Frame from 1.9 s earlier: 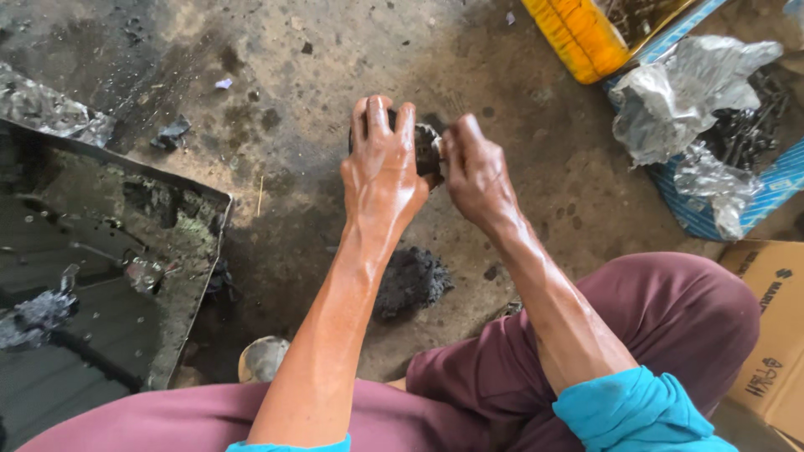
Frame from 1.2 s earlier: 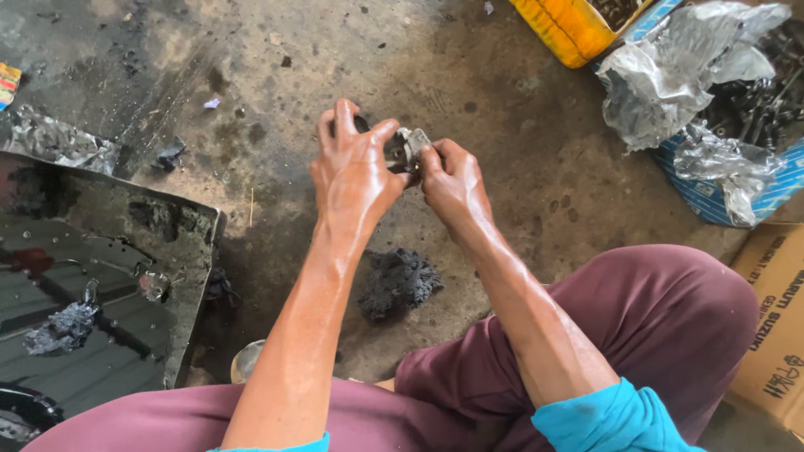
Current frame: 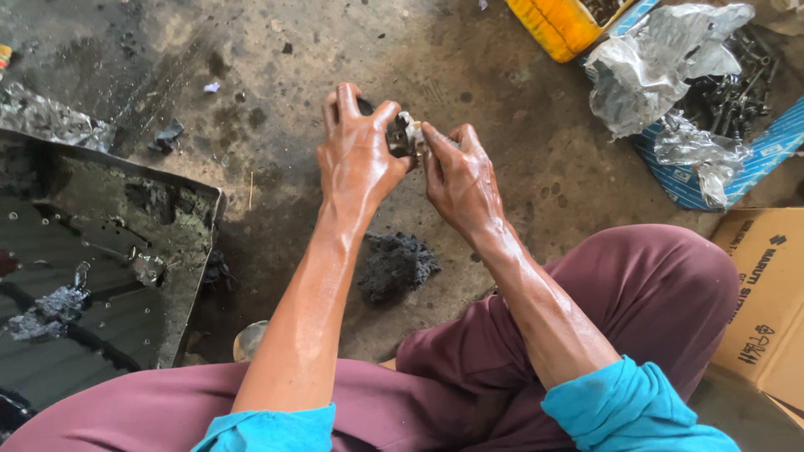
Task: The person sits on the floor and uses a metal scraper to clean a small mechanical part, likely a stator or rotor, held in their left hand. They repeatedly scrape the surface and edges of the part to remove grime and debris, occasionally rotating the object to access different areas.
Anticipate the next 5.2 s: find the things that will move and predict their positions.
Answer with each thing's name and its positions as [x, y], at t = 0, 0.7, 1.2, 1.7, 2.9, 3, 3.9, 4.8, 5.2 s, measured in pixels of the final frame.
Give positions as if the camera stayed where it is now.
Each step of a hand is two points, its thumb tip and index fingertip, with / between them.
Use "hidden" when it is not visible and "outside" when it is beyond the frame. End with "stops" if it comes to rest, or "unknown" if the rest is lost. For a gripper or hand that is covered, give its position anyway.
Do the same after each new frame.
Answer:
flat metal scraper: hidden hidden [432, 150] [428, 145] [440, 161] [439, 154] [439, 158] [432, 117] [426, 124]
right hand: [429, 152]/[425, 121] [423, 156]/[418, 130] [424, 151]/[420, 124] [424, 144]/[421, 120] [428, 164]/[424, 138] [429, 167]/[423, 139] [429, 171]/[422, 144] [431, 130]/[434, 114] [424, 135]/[425, 121]

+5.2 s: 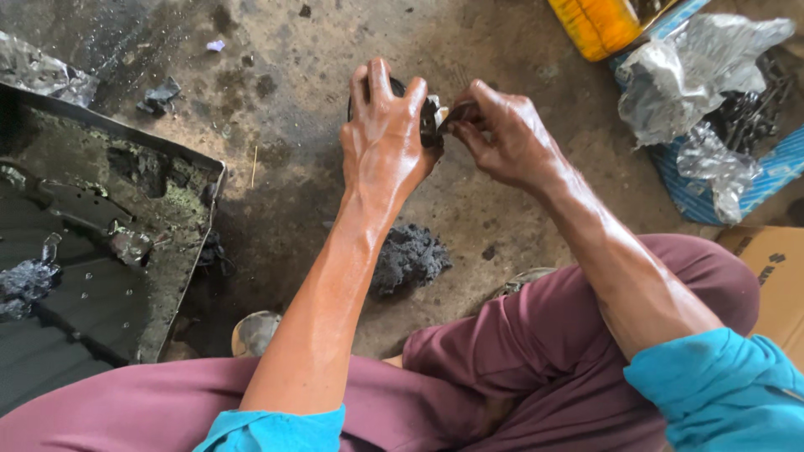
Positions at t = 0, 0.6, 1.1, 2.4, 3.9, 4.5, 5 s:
left hand: [429, 144]/[418, 94] [405, 139]/[416, 96] [414, 144]/[416, 92] [409, 135]/[418, 99] [410, 140]/[419, 97] [409, 143]/[418, 98] [418, 148]/[423, 96]
right hand: [453, 125]/[456, 110] [454, 124]/[462, 110] [456, 130]/[459, 117] [453, 123]/[462, 114] [451, 130]/[458, 119] [456, 132]/[457, 125] [460, 138]/[461, 128]

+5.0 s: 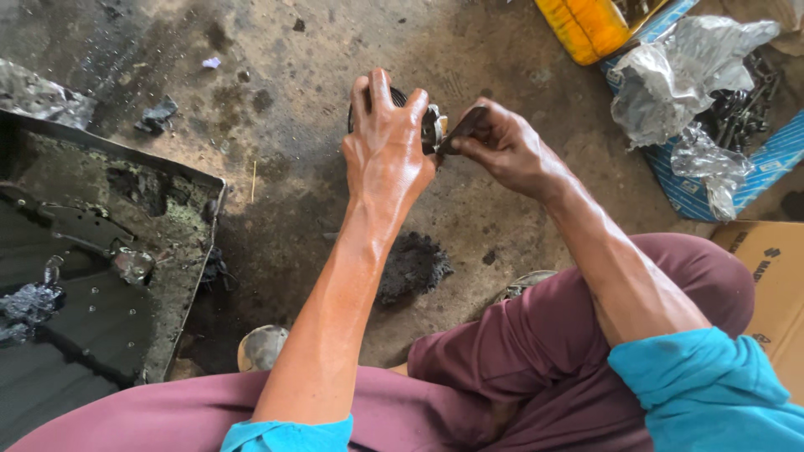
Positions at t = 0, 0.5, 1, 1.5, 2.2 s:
small black and silver mechanical part: [406, 124] [405, 109] [411, 100] [406, 100] [411, 94]
flat metal scraper: [462, 129] [464, 102] [457, 73] [446, 60] [455, 57]
left hand: [415, 153]/[419, 102] [423, 146]/[422, 100] [432, 119]/[423, 84] [426, 115]/[413, 76] [427, 107]/[412, 75]
right hand: [457, 143]/[458, 133] [457, 115]/[458, 111] [450, 82]/[444, 91] [441, 78]/[425, 83] [445, 74]/[445, 83]

